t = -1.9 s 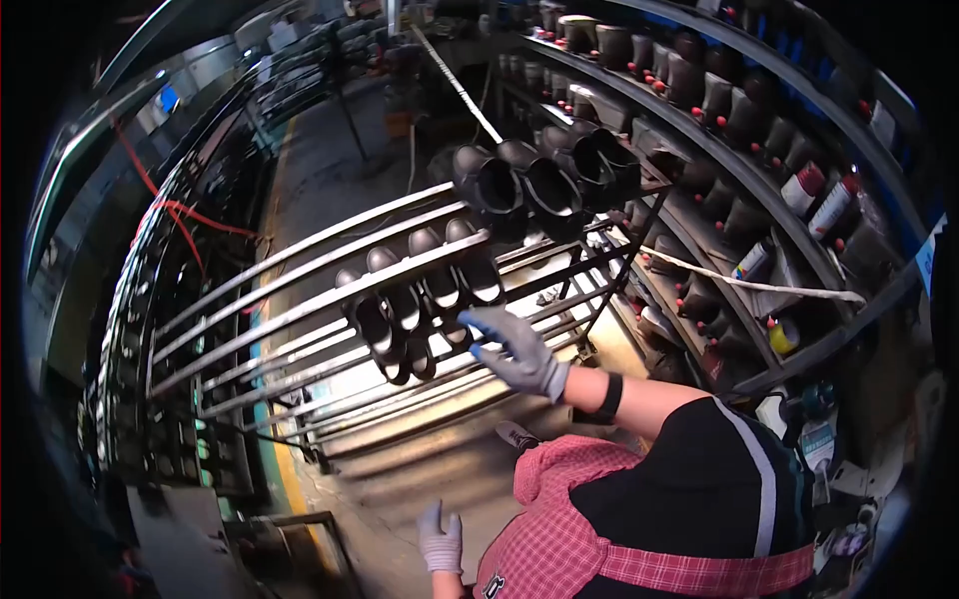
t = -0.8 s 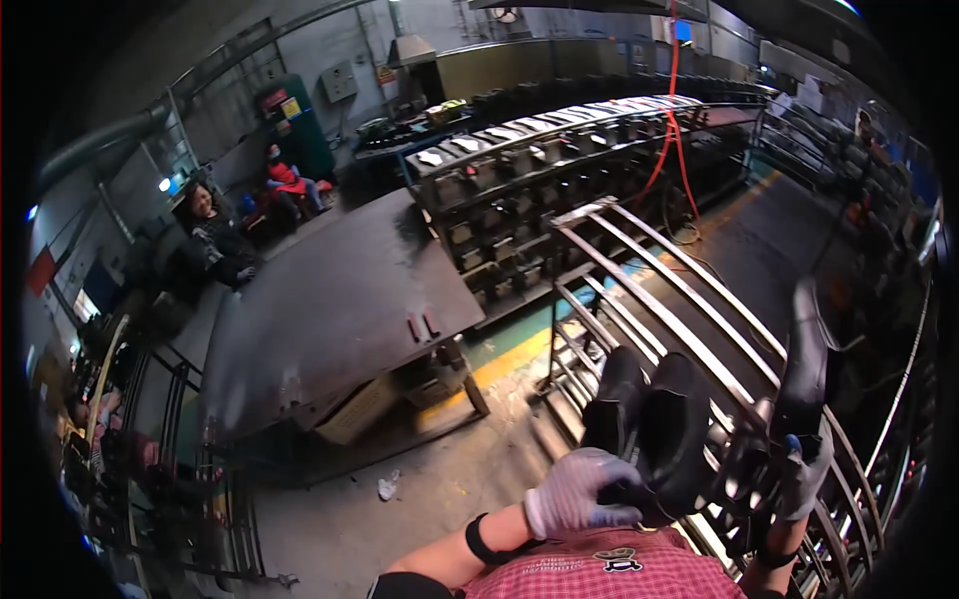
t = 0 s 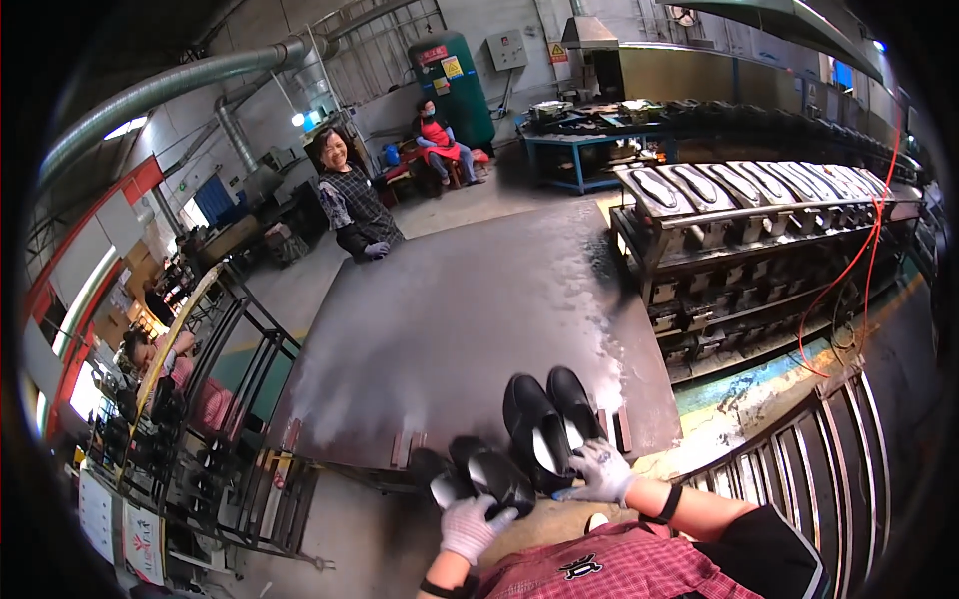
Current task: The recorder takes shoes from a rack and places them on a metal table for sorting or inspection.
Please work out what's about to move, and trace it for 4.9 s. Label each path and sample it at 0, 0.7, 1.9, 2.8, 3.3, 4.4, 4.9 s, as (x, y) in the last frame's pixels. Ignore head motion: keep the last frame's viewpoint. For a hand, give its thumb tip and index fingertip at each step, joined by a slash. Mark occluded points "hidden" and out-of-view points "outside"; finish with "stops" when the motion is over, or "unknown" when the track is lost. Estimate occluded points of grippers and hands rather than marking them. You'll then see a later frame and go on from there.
pair of black loafers: (470, 476) (456, 376) (461, 336) stops
pair of black loafers: (553, 427) (531, 355) (523, 322) stops
left hand: (514, 514)/(492, 507) (492, 430)/(478, 419) (418, 560)/(417, 549) (404, 508)/(404, 511) (411, 528)/(416, 538) (393, 511)/(394, 520) (415, 465)/(401, 460)
right hand: (560, 499)/(570, 469) (536, 420)/(543, 397) (650, 548)/(665, 546) outside (600, 598)/outside (596, 437)/(623, 423) (610, 405)/(640, 396)

